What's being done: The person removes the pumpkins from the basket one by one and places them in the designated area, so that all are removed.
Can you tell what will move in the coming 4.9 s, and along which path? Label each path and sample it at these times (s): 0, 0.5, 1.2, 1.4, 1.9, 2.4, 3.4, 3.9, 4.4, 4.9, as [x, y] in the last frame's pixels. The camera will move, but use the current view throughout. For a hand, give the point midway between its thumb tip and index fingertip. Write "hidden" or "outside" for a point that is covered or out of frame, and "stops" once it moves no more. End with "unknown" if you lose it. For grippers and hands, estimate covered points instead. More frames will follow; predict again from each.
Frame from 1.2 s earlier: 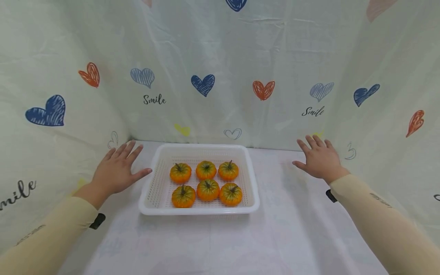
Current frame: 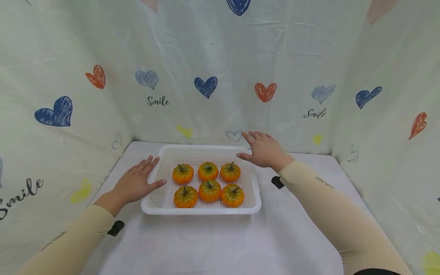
small orange pumpkin: [208, 172] [208, 172] [208, 172] [208, 172] [205, 173] [204, 173] [205, 168] [212, 156] [242, 142] [269, 152]
right hand: [239, 145] [215, 154] [206, 166] [205, 167] [202, 171] [199, 172] [199, 168] [206, 156] [238, 141] [267, 149]

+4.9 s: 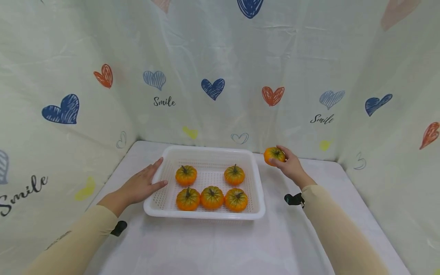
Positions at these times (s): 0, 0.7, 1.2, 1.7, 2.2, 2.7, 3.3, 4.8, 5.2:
small orange pumpkin: [274, 156] [269, 169] stops
small orange pumpkin: [234, 176] [234, 176] [234, 176] [234, 176] [234, 176] [234, 176] [234, 176] [234, 176] [225, 180]
right hand: [273, 153] [266, 167] [266, 168] [266, 167] [267, 168] [270, 167] [267, 144] [220, 162] [215, 164]

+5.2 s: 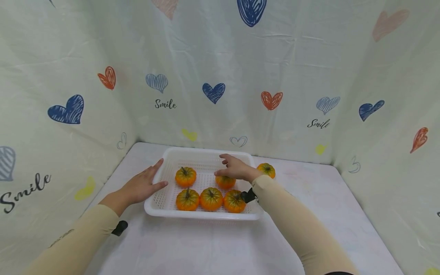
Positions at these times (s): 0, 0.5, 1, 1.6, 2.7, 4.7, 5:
small orange pumpkin: [225, 180] [221, 182] [220, 182] [218, 183] [221, 168] [263, 147] [274, 151]
right hand: [215, 166] [214, 168] [215, 177] [212, 185] [215, 168] [260, 146] [271, 148]

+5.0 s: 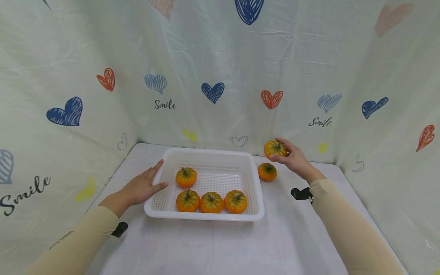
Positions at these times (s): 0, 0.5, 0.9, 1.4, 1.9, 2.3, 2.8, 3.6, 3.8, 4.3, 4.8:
small orange pumpkin: [275, 150] [286, 156] [291, 162] [292, 169] [289, 171] stops
right hand: [272, 148] [284, 153] [289, 159] [290, 167] [288, 170] [287, 172] [285, 172] [287, 173] [288, 174] [296, 164] [275, 137]

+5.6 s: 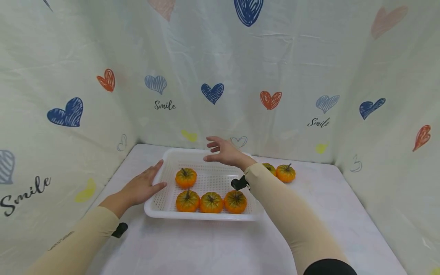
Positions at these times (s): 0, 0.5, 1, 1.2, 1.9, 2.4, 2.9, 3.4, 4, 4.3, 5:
small orange pumpkin: [186, 178] [186, 178] [186, 178] [186, 178] [185, 179] [185, 180] [186, 182] [187, 182] [191, 174] [194, 167] [238, 148]
right hand: [202, 149] [192, 162] [187, 169] [186, 172] [184, 176] [182, 179] [182, 182] [182, 182] [185, 174] [189, 167] [235, 147]

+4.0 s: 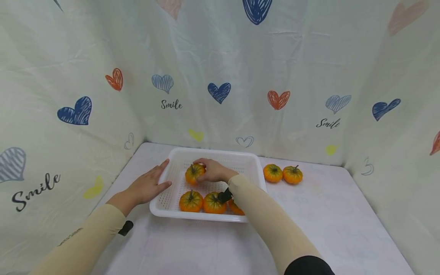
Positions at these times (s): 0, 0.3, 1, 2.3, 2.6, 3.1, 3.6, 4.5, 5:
small orange pumpkin: [196, 174] [200, 167] [244, 149] [314, 167] [316, 171] [316, 177] [314, 179] [313, 178] [312, 177]
right hand: [191, 174] [195, 166] [241, 148] [314, 166] [319, 169] [320, 176] [317, 178] stops

